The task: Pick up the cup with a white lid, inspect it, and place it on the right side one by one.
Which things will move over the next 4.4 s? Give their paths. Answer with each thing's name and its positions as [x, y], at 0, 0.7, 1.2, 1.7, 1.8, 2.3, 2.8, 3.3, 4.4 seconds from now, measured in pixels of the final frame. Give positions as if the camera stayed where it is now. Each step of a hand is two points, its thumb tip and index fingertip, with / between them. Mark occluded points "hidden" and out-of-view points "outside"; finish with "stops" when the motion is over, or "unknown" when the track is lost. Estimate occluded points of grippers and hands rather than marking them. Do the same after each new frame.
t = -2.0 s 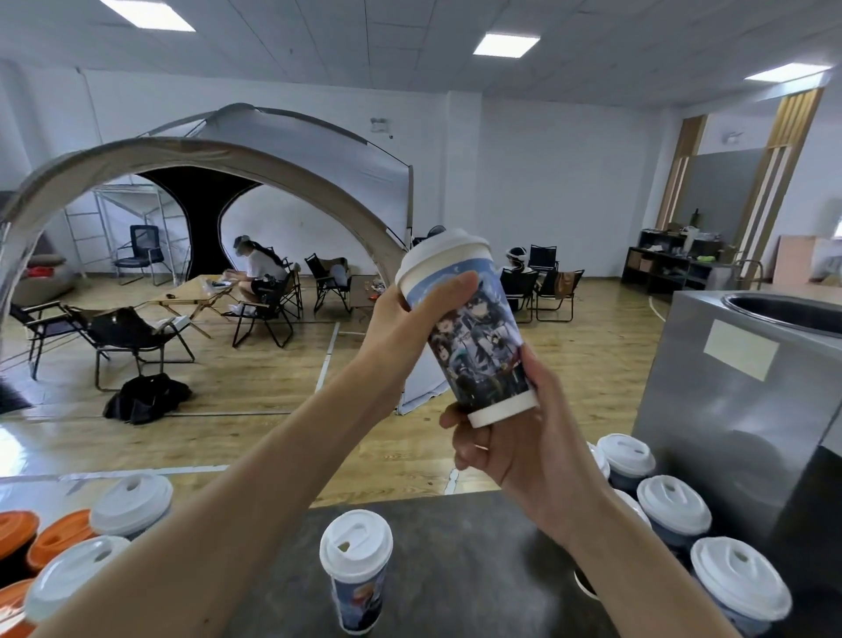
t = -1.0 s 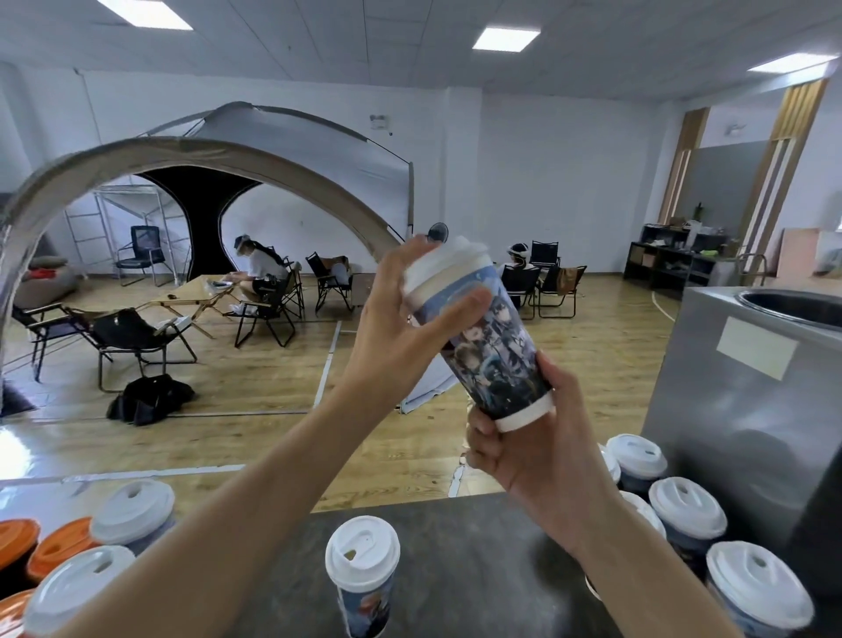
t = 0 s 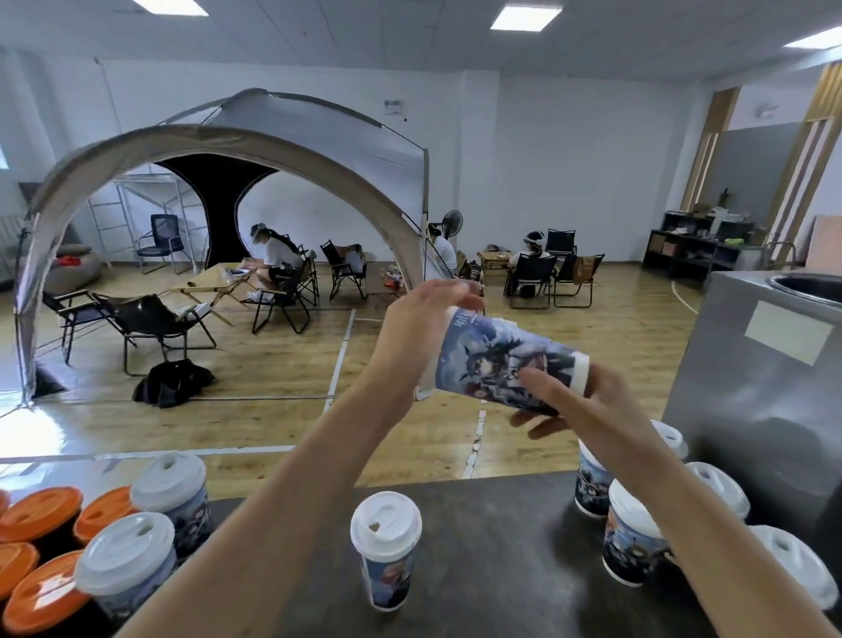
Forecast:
blue printed paper cup with white lid: [500, 360] [581, 507] [702, 614] [703, 600] stops
blue printed paper cup with white lid: [385, 550] [385, 550] [385, 550] [385, 550] [385, 550] [389, 547] [438, 587] [443, 592] [453, 590]
left hand: [462, 288]/[479, 291] [618, 549]/[591, 443] outside/[645, 576] outside/[609, 601] outside/[585, 602] [411, 547]/[385, 485] [402, 539]/[432, 531] [418, 534]/[445, 530] [415, 554]/[447, 548]
right hand: [513, 372]/[514, 365] [542, 565]/[572, 528] outside/[706, 633] outside outside [389, 616]/[418, 549] outside/[437, 557] outside/[443, 562] outside/[450, 564]

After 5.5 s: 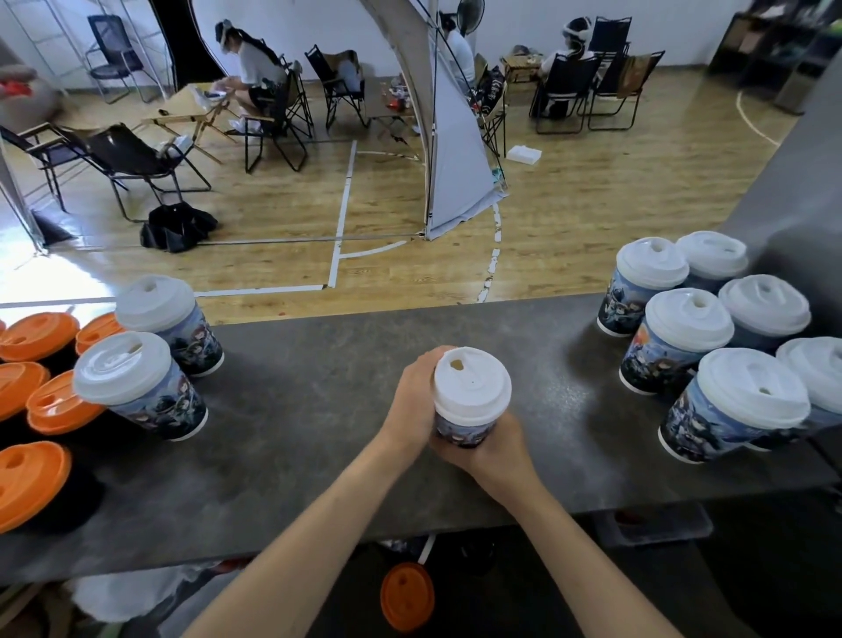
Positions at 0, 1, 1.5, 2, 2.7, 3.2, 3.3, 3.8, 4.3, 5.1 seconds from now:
left hand: [443, 350]/[479, 362] [429, 351]/[460, 349] [446, 348]/[474, 361] [455, 343]/[483, 359] [445, 349]/[479, 359] [442, 344]/[475, 362] [449, 342]/[471, 363] [444, 347]/[474, 360] stops

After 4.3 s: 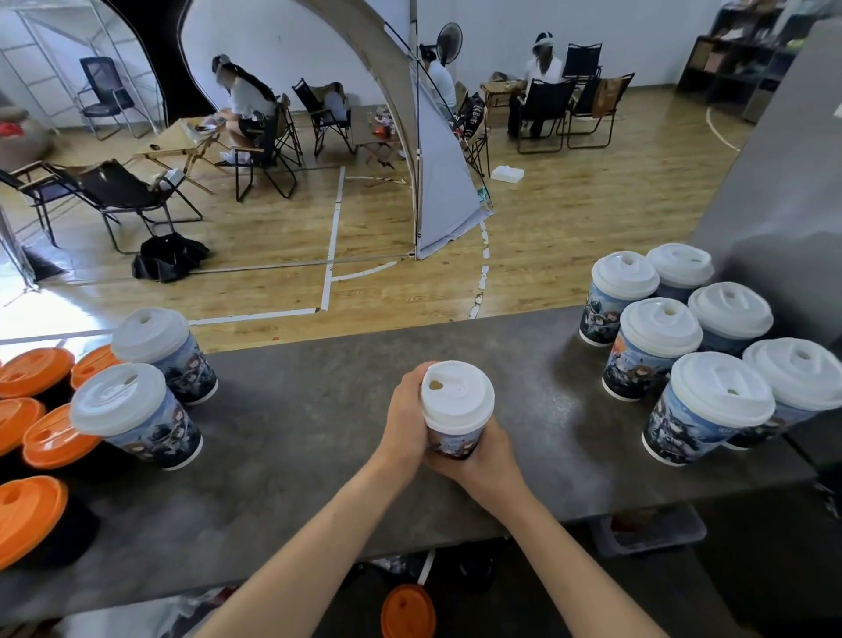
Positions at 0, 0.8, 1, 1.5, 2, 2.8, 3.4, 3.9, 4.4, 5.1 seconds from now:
blue printed paper cup with white lid: [457, 409] [452, 409] [447, 396] [475, 266] [491, 245] [486, 240] [498, 240] [507, 223] [492, 227] [485, 248]
left hand: [432, 367]/[458, 376] [435, 366]/[461, 371] [415, 344]/[449, 358] [488, 171]/[519, 217] [495, 157]/[531, 196] [487, 164]/[494, 189] [502, 168]/[487, 167] [515, 194]/[485, 159] [505, 171]/[476, 172] [503, 196]/[472, 190]
right hand: [418, 453]/[446, 396] [414, 449]/[444, 392] [418, 445]/[446, 402] [484, 294]/[448, 267] [576, 266]/[451, 295] [564, 254]/[460, 277] [543, 270]/[459, 287] [566, 252]/[466, 276] [572, 243]/[459, 277] [545, 265]/[463, 290]

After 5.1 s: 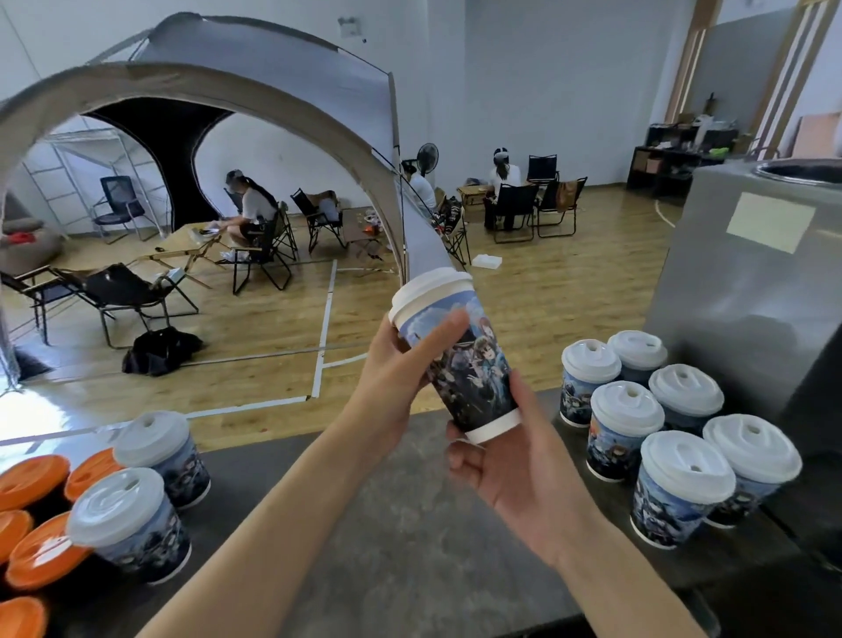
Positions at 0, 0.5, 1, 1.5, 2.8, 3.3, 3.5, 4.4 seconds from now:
blue printed paper cup with white lid: [457, 355] [451, 358] [460, 369] [452, 380] [535, 396] [533, 384] stops
left hand: [466, 319]/[444, 306] [449, 317]/[432, 303] [450, 334]/[420, 305] [493, 445]/[451, 375] [552, 425]/[516, 378] [540, 429]/[511, 395] [537, 438]/[503, 397] [185, 511]/[113, 485]
right hand: [505, 368]/[440, 392] [460, 389]/[449, 392] [479, 387]/[480, 380] [418, 385]/[461, 342] [541, 489]/[554, 455] [547, 498]/[548, 465] [548, 495]/[548, 463] [315, 559]/[309, 527]

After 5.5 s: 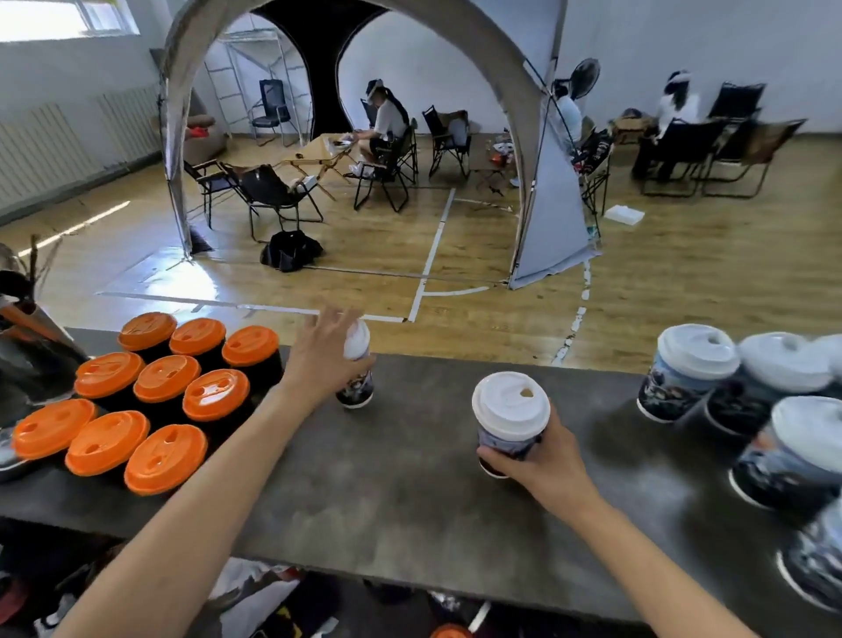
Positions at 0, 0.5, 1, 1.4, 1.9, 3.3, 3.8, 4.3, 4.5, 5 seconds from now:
blue printed paper cup with white lid: [508, 424] [601, 443] [621, 461] [622, 466] [623, 474] [618, 477] [604, 469] [593, 469] [582, 464] [597, 472]
blue printed paper cup with white lid: [351, 362] [469, 409] [460, 406] stops
left hand: [373, 358]/[357, 316] [506, 440]/[489, 351] [642, 488]/[615, 410] [647, 487]/[597, 411] [639, 495]/[627, 422] [649, 494]/[614, 425] [633, 480]/[603, 410] [624, 484]/[582, 411] [605, 480]/[579, 411] [620, 488]/[594, 414]
right hand: [478, 456]/[511, 398] [555, 472]/[590, 422] [556, 498]/[593, 435] [557, 500]/[606, 445] [562, 506]/[596, 447] [551, 504]/[583, 454] [549, 507]/[580, 456] [547, 509]/[576, 456] stops

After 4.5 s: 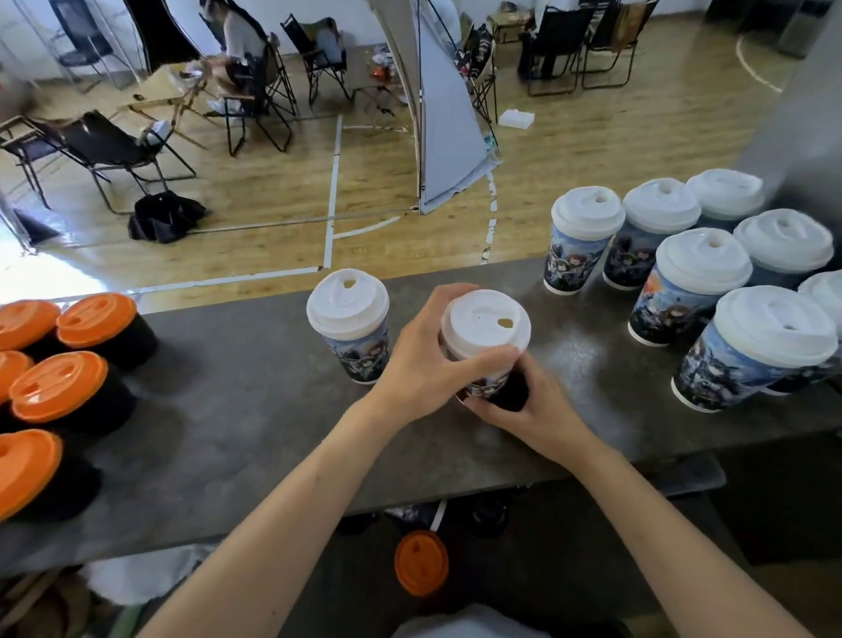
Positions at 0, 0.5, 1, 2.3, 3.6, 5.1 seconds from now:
blue printed paper cup with white lid: [484, 342] [497, 347] [492, 352] [525, 288] [519, 222] [582, 182]
left hand: [512, 353]/[478, 294] [526, 356]/[492, 292] [532, 361]/[487, 301] [562, 221]/[552, 241] [538, 137]/[524, 155] [543, 84]/[560, 131]
right hand: [466, 401]/[482, 348] [466, 402]/[481, 344] [464, 409]/[478, 356] [538, 319]/[461, 314] [562, 237]/[499, 254] [668, 135]/[507, 213]

